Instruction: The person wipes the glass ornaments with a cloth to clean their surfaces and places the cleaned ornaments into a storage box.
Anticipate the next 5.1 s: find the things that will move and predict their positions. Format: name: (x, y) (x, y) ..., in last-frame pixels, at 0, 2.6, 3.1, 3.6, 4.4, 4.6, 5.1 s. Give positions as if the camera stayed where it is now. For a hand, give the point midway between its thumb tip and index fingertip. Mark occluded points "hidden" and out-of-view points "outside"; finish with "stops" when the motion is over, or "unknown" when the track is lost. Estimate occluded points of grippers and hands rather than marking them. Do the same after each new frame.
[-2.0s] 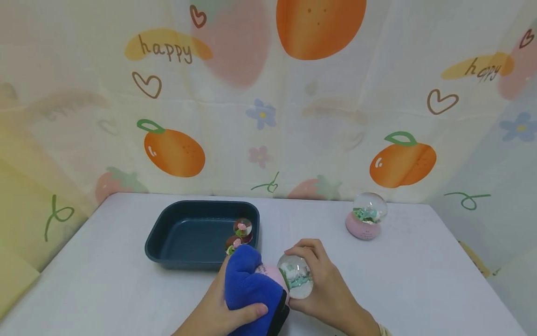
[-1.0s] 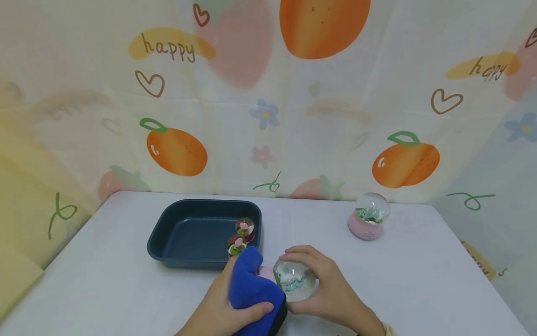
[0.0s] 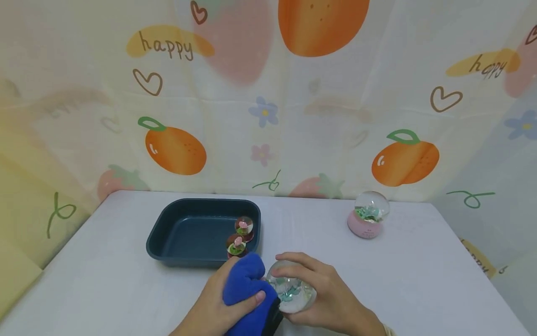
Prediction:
blue cloth with black trim: (251, 296) hidden (235, 285) (244, 291) (248, 291) (258, 300) (249, 292)
snow globe with pink base: (286, 288) (288, 288) (291, 273) (292, 267) (291, 260) (287, 265) (287, 260)
right hand: (272, 291) (290, 285) (291, 271) (290, 264) stops

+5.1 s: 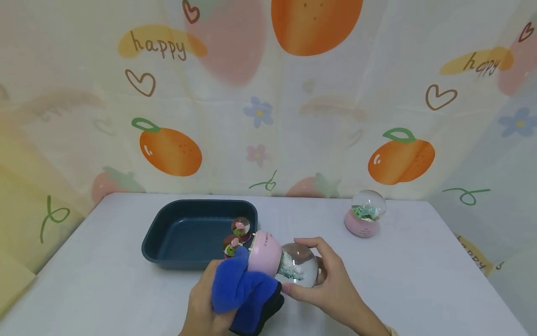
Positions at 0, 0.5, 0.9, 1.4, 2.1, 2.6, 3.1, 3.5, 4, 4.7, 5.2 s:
blue cloth with black trim: (246, 294) (241, 295) (248, 295) (243, 293) (260, 302) stops
snow globe with pink base: (284, 260) (275, 272) (280, 263) (286, 261) (295, 248) (290, 249) (266, 227) (235, 217) (215, 221) (210, 228) (209, 229)
left hand: (240, 274) (238, 274) (246, 276) (236, 278) (260, 291) (261, 287) (262, 295) stops
right hand: (283, 263) (275, 276) (282, 266) (291, 256) (299, 243) (292, 246) (268, 226) (235, 215) (212, 220) (206, 221) (200, 222)

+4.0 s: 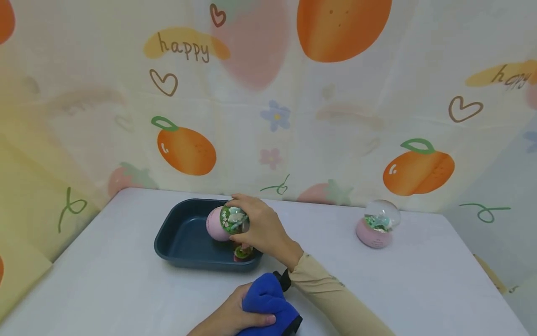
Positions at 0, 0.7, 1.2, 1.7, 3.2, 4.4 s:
right hand: (225, 220) (218, 221) (213, 221) (237, 221) (330, 227) (375, 213)

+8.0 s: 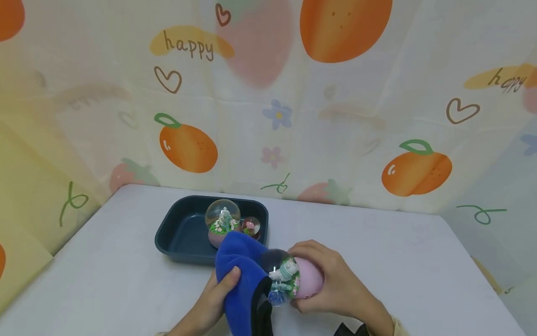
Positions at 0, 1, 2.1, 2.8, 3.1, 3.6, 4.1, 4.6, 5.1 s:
blue cloth with black trim: (243, 282) (244, 281) (243, 281) (251, 289) (252, 288) (253, 285) (250, 290) (255, 293) (246, 289)
snow globe with pink base: (290, 277) (289, 260) (293, 279) (291, 267) (291, 278) (291, 267) (292, 266) (288, 273) (290, 278)
left hand: (237, 257) (248, 262) (244, 261) (254, 263) unknown
right hand: (284, 277) (289, 258) (294, 271) (292, 266) (291, 272) (291, 265) (292, 264) (290, 270) (289, 274)

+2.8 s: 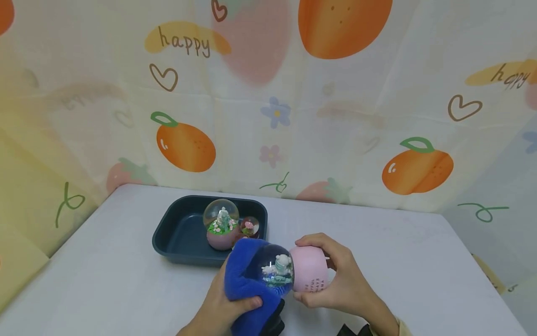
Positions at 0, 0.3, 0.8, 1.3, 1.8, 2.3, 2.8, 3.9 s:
snow globe with pink base: (290, 269) (291, 279) (291, 268) (291, 267) (287, 275) (289, 279) stops
right hand: (291, 268) (290, 274) (291, 266) (292, 266) (289, 271) (288, 275) (286, 284) (287, 281)

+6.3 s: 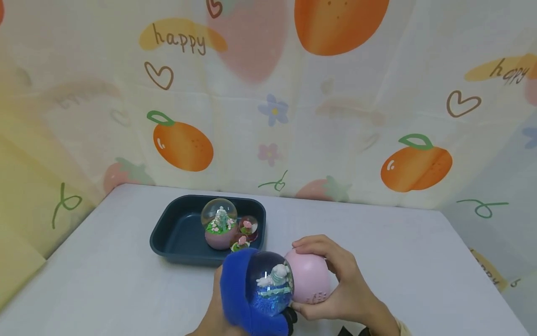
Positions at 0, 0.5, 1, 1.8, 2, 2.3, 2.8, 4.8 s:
blue cloth with black trim: hidden (235, 300) (240, 297) (246, 290) (252, 291) (250, 294) (251, 296) (238, 297)
snow globe with pink base: (289, 280) (286, 287) (289, 274) (286, 280) (286, 282) (287, 286) (290, 294) (284, 275)
right hand: (289, 276) (286, 281) (288, 272) (280, 283) (279, 286) (276, 290) (277, 295) (284, 270)

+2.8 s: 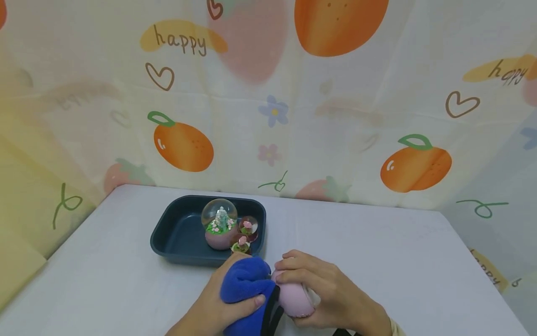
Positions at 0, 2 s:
blue cloth with black trim: (251, 296) (238, 297)
snow globe with pink base: (290, 294) (284, 275)
left hand: (257, 274) (245, 275)
right hand: (277, 295) (284, 269)

